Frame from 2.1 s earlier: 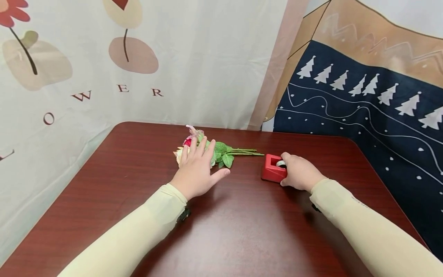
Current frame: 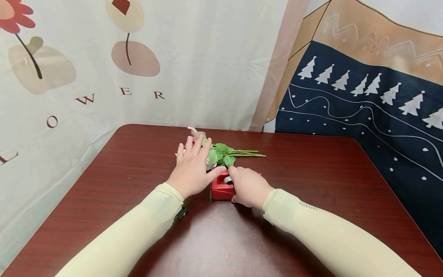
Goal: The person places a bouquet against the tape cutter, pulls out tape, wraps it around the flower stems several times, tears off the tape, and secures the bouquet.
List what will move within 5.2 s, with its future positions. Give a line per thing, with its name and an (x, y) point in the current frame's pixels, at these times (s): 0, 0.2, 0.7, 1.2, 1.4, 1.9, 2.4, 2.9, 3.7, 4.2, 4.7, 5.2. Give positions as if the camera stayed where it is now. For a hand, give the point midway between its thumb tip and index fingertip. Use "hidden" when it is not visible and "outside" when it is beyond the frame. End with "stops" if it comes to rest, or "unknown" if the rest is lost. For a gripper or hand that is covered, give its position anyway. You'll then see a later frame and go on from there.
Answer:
bouquet of roses: (215, 152) (215, 152) (215, 152) (215, 152) (215, 152) (215, 152) (215, 153) (215, 154) (223, 136) (260, 115) (284, 144) (284, 161)
right hand: (225, 190) (226, 190) (226, 189) (226, 181) (234, 164) (242, 153) (244, 157) (246, 158) (254, 154) (277, 158) (275, 185) (268, 199)

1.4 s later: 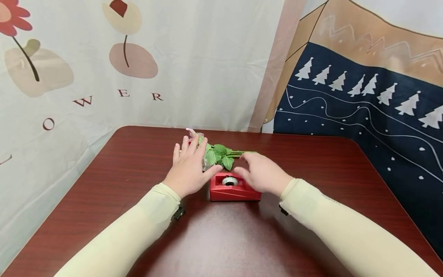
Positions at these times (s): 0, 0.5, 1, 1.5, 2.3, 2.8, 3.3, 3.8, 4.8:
bouquet of roses: (214, 154) (214, 154) (214, 154) (213, 155) (221, 137) (258, 115) (282, 145) (283, 162) (272, 162)
right hand: (232, 165) (241, 154) (242, 158) (245, 159) (253, 155) (275, 159) (273, 186) (266, 200) (271, 201)

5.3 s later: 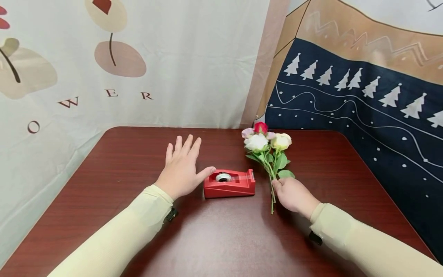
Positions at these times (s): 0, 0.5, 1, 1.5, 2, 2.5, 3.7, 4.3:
bouquet of roses: (269, 155) (268, 161) (268, 161) (268, 161) (268, 160) (270, 163) (283, 179) (284, 183)
right hand: (270, 190) (271, 195) (287, 168) (298, 152) (297, 151) (293, 150) (286, 148) (287, 147)

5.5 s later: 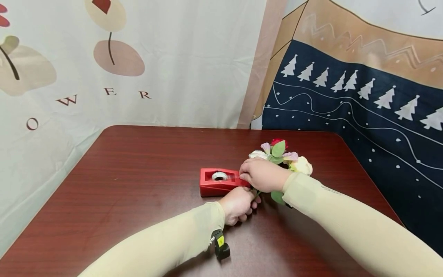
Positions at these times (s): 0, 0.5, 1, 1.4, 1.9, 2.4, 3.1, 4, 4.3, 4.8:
bouquet of roses: (277, 168) (276, 168) (275, 167) (274, 167) (275, 168) (274, 168) (274, 166) (269, 159) (268, 156) (263, 152)
right hand: (236, 179) (237, 179) (236, 174) (239, 175) (243, 174) (244, 172) (248, 170) (252, 176) (252, 180) (251, 185)

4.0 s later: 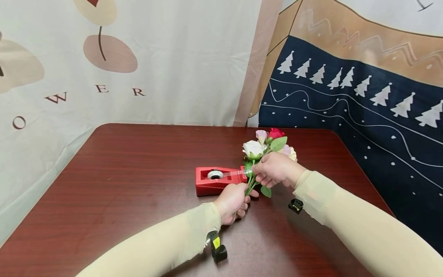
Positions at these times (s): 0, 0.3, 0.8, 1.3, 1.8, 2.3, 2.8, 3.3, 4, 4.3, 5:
bouquet of roses: (266, 158) (264, 154) (259, 151) (259, 149) stops
right hand: (248, 175) (248, 179) stops

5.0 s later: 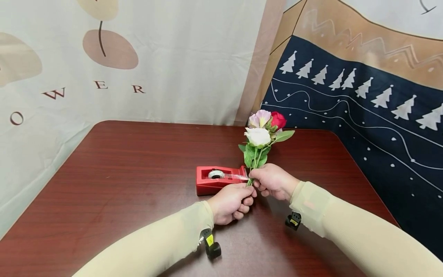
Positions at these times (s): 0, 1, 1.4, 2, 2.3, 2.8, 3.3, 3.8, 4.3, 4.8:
right hand: (247, 182) (247, 177) (250, 172) (251, 174) (252, 173) (246, 175) (249, 175) (250, 178) stops

